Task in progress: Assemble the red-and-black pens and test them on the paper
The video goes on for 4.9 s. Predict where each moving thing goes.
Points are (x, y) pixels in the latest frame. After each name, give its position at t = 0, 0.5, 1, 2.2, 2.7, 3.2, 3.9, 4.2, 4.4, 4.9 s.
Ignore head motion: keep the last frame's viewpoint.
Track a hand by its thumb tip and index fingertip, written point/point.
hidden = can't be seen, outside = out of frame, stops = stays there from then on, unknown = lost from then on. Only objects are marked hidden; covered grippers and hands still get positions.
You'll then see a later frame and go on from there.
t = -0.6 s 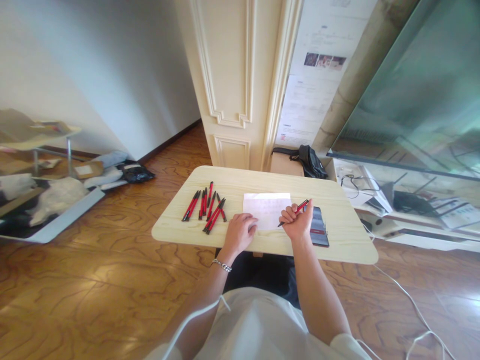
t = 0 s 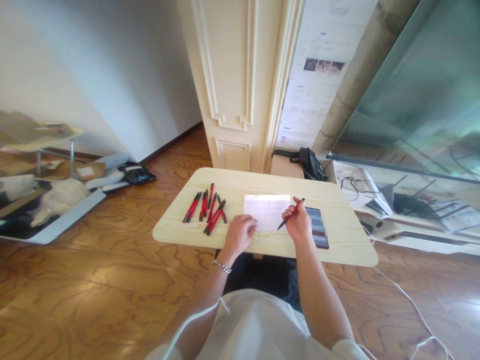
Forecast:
red-and-black pen: (291, 214) (286, 205) (269, 218) (304, 192) (298, 193) stops
red-and-black pen (barrel): (215, 217) (215, 217) (215, 217) (215, 217) (215, 217) (215, 217) (216, 214) (214, 215) (213, 215) (273, 222)
left hand: (255, 226)/(258, 223) (263, 224)/(264, 220) (270, 217)/(270, 222) (262, 226)/(262, 224) (261, 226)/(262, 225) (260, 225)/(259, 223) (217, 223)/(213, 225) (215, 224)/(211, 227) (220, 223)/(218, 228) (271, 228)/(271, 233)
right hand: (305, 199)/(295, 200) (298, 207)/(300, 209) (274, 225)/(274, 226) (303, 195)/(305, 196) (297, 195)/(303, 197) (298, 195)/(305, 196) (268, 220)/(269, 227) (269, 223)/(269, 230) (270, 223)/(270, 228) (272, 218)/(270, 221)

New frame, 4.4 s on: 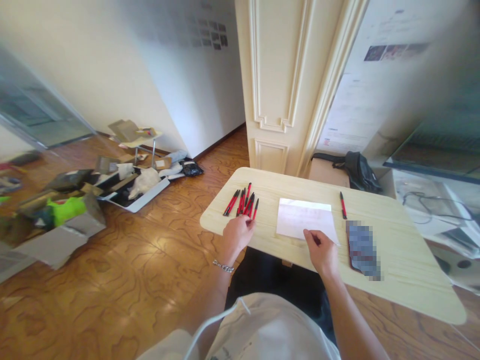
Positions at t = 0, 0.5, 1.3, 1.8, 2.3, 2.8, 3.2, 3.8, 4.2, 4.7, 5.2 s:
red-and-black pen (barrel): (251, 212) (310, 231) (308, 231) (307, 234) (301, 226) (305, 231) (306, 233) (302, 244) stops
left hand: (256, 221)/(253, 225) (307, 236)/(306, 242) (295, 232)/(297, 234) (294, 232)/(295, 231) (306, 229)/(308, 230) (306, 234)/(305, 240) (308, 236)/(308, 240) stops
right hand: (307, 231)/(305, 236) (309, 226)/(306, 228) (319, 225)/(316, 227) (301, 217)/(307, 219) (308, 218)/(303, 218) (311, 218)/(303, 221) (309, 220)/(308, 224) (311, 221)/(303, 222) (310, 223)/(303, 223) (309, 224)/(303, 223) (306, 225)/(305, 226)

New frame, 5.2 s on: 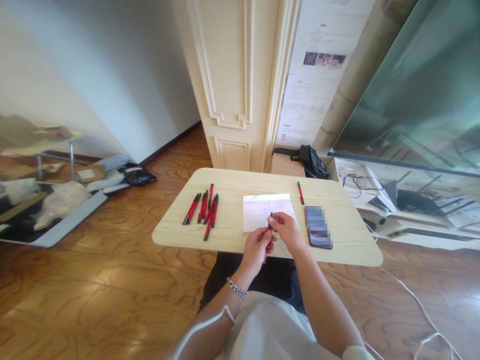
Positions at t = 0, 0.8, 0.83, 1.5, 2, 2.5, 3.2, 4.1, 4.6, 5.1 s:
red-and-black pen (barrel): (268, 239) (268, 239) (268, 239) (257, 252) (259, 251) (260, 254) (263, 254) (263, 252) (268, 241) (272, 251)
black pen tip section: (271, 218) (272, 217) (272, 217) (260, 212) (261, 214) (267, 214) (263, 215) stops
thin pen ink refill: hidden hidden hidden (259, 226) (260, 227) (262, 227) (266, 224) (274, 213) stops
left hand: (272, 231)/(274, 234) (272, 232)/(274, 230) (272, 232)/(274, 231) (260, 236)/(262, 235) (262, 234)/(264, 233) (264, 235)/(265, 235) (268, 235)/(270, 234) (267, 234)/(268, 231) (268, 228)/(267, 225) (273, 233)/(268, 224)
right hand: (270, 219)/(270, 219) (271, 219)/(268, 215) (272, 218)/(269, 214) (260, 213)/(262, 214) (264, 219)/(263, 224) (272, 213)/(273, 218) (268, 226)/(266, 228) (278, 211)/(276, 213) (271, 239)/(270, 239) (273, 229)/(267, 232)

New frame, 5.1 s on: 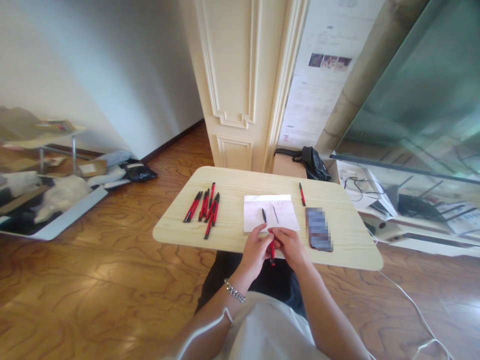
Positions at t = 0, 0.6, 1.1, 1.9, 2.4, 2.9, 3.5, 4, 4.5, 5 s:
red-and-black pen (barrel): (272, 251) (274, 254) (270, 245) (286, 217) (285, 218) (285, 217) (284, 215) (269, 225) (264, 226) (265, 227)
left hand: (274, 234)/(268, 225) (275, 239)/(272, 230) (269, 233)/(267, 229) (269, 233)/(267, 230) (268, 234)/(266, 231) (256, 226)/(255, 225) (259, 229)/(259, 228) (265, 225)/(268, 220) stops
right hand: (274, 230)/(268, 233) (281, 218)/(279, 217) (280, 216)/(278, 219) (287, 215)/(287, 214) (287, 214)/(286, 215) (297, 218)/(293, 223) (285, 214)/(287, 215) (271, 221)/(268, 226) (284, 215)/(281, 212) (278, 213)/(274, 212)

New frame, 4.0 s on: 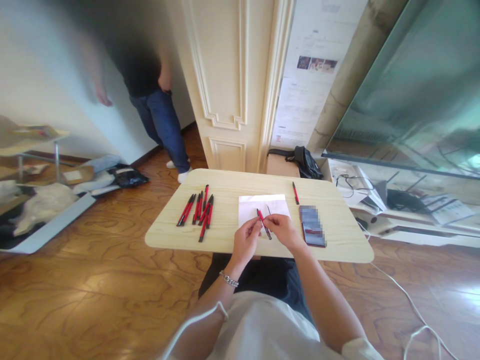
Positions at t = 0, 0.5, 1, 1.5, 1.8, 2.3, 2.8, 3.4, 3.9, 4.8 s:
right hand: (265, 221)/(263, 226) (279, 214)/(275, 211) (272, 213)/(269, 211) (271, 217)/(264, 217) (271, 218)/(264, 220) (271, 222)/(264, 222) (268, 212)/(273, 214) (275, 200)/(276, 197) (266, 214)/(266, 214) (266, 218)/(267, 220)

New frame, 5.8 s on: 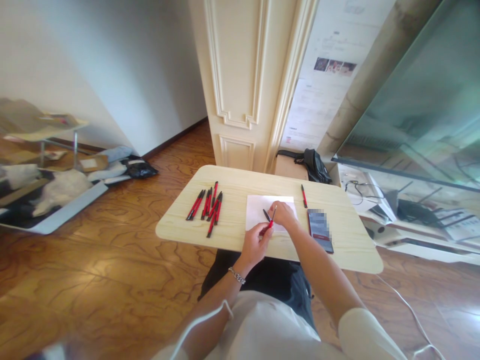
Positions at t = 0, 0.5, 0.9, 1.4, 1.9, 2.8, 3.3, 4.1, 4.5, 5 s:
black pen tip section: (266, 215) (266, 215) (266, 215) (266, 215) (267, 212) (285, 200) (277, 215) (277, 218) stops
right hand: (272, 212)/(273, 213) (288, 199)/(286, 196) (282, 200)/(281, 197) (278, 214)/(277, 207) (266, 213)/(269, 215) (288, 198)/(289, 191) (279, 212)/(279, 206) (280, 212)/(277, 207) (278, 214)/(281, 219) (277, 215)/(279, 221)

